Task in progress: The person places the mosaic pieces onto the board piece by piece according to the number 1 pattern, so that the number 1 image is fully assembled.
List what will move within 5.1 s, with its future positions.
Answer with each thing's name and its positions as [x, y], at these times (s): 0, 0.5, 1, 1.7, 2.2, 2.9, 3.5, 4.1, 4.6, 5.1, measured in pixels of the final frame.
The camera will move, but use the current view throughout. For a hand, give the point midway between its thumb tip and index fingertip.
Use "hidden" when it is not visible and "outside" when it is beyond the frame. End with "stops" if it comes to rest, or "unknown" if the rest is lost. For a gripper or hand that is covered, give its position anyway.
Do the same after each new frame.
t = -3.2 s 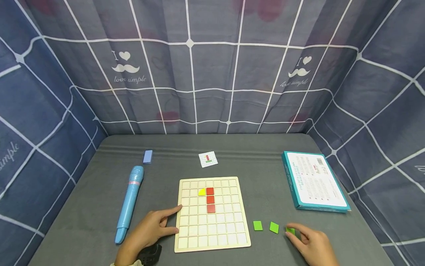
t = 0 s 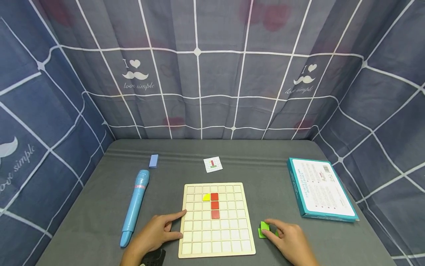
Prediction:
green square mosaic tile: [265, 226] [253, 227] [240, 223] [221, 223] [214, 226] [206, 223] stops
right hand: [262, 231] [250, 232] [236, 227] [217, 229] [210, 230] [202, 228] [204, 227] [207, 225] [223, 226] [255, 238]

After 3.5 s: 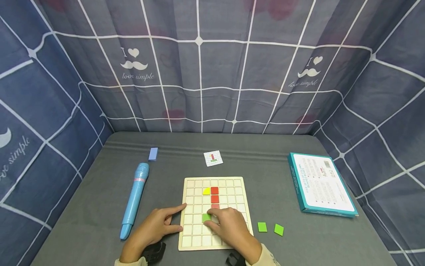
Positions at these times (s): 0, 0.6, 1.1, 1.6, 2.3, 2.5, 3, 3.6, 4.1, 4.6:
green square mosaic tile: [279, 230] [279, 230] [279, 230] [279, 230] [279, 230] [279, 230] [279, 230] [279, 228] [273, 229] [259, 226]
right hand: [204, 221] [207, 220] [223, 221] [255, 233] [281, 239] [282, 239] [280, 234] [280, 234] [273, 234] [259, 232]

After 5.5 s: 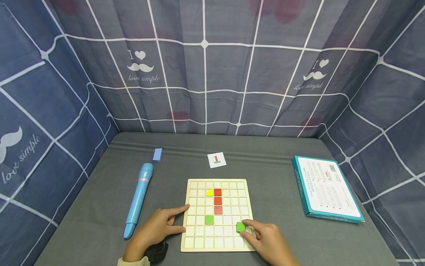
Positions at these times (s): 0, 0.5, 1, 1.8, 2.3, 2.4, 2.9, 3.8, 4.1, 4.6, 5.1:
green square mosaic tile: [240, 227] [231, 225] [223, 222] [219, 219] stops
right hand: [239, 231] [228, 228] [221, 226] [218, 224] [218, 223] [218, 223] [219, 224] [244, 234] [258, 235] [271, 236] [268, 236]

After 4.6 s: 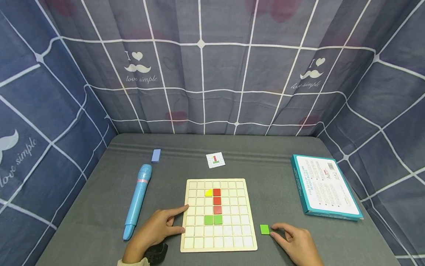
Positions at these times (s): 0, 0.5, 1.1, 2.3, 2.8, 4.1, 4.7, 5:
green square mosaic tile: [264, 229] [264, 229] [263, 229] [260, 227] [252, 226] [231, 221] [227, 219] [227, 219]
right hand: [271, 235] [267, 235] [265, 235] [261, 233] [253, 231] [232, 226] [228, 224] [227, 223]

